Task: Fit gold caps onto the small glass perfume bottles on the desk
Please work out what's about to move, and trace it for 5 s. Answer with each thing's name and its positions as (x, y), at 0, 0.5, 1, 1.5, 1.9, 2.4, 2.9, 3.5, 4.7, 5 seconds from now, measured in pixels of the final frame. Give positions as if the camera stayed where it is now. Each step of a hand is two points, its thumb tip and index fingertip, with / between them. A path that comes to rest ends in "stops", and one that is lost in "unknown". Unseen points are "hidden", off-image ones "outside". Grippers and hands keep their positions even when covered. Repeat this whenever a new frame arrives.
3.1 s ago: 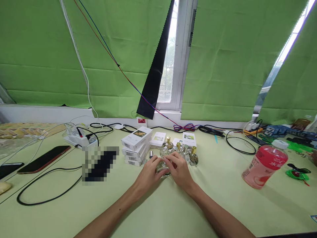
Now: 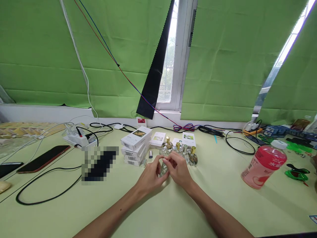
left hand: (168, 171)/(167, 161) (160, 164)/(164, 158) (163, 171)/(169, 157) (163, 172)/(167, 158) (163, 169)/(165, 160) (161, 159)/(162, 163) (161, 160)/(162, 162) (162, 168)/(163, 160) (166, 174)/(167, 166) (167, 173)/(165, 168)

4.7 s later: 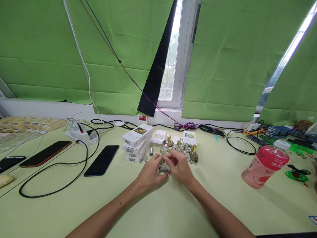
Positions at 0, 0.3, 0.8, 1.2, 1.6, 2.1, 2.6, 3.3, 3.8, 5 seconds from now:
left hand: (166, 172)/(168, 164) (167, 171)/(165, 166) (162, 160)/(166, 160) (163, 161)/(169, 154) (163, 166)/(170, 154) (164, 168)/(171, 157) (165, 168)/(171, 160) (165, 170)/(169, 162) (168, 172)/(168, 162) (168, 171)/(167, 162)

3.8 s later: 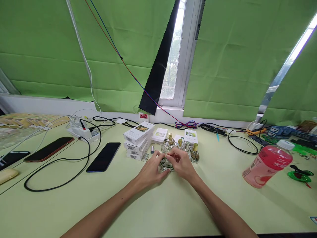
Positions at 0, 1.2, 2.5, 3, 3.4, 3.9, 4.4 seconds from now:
right hand: (166, 155)/(170, 160) (167, 155)/(169, 160) (167, 157)/(165, 156) (167, 156)/(164, 154) (168, 155)/(165, 151) stops

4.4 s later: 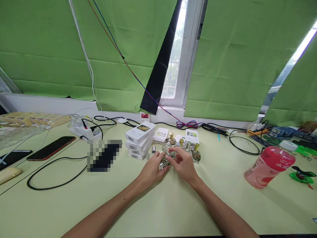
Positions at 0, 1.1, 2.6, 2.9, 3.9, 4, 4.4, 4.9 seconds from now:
small spray pump with tube: (169, 153) (168, 153) (175, 149) stops
left hand: (169, 166)/(168, 160) (169, 166)/(168, 161) (166, 157)/(165, 153) (154, 151)/(158, 148) (150, 159)/(155, 152) (150, 161)/(155, 152) (148, 162)/(154, 156) (152, 156)/(159, 152)
right hand: (168, 157)/(168, 152) (170, 155)/(169, 154) (177, 149)/(175, 152) (177, 149)/(177, 155) (176, 149)/(178, 157) (176, 149)/(177, 157) (176, 149)/(177, 156) (175, 151)/(175, 153)

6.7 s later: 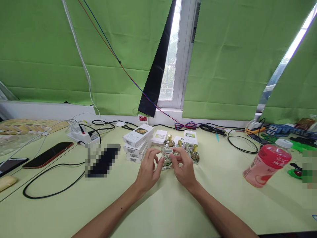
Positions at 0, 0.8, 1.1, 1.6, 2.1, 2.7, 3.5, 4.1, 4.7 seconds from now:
left hand: (162, 159)/(162, 153) (166, 165)/(165, 159) (166, 166)/(166, 160) (166, 166)/(167, 159) (166, 166)/(167, 160) (166, 166)/(167, 162) (167, 167)/(167, 164) stops
right hand: (172, 155)/(170, 151) (174, 153)/(171, 148) (173, 153)/(168, 150) (171, 154)/(166, 151) (171, 155)/(167, 152) (168, 157)/(165, 150) stops

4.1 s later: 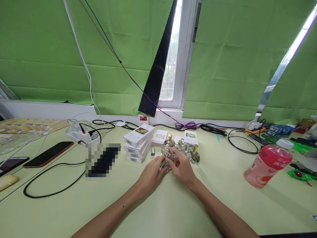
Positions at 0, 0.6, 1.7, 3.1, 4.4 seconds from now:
left hand: (167, 167)/(167, 164) (167, 166)/(166, 165) (167, 166)/(168, 160) (166, 165)/(167, 158) (166, 164)/(168, 157)

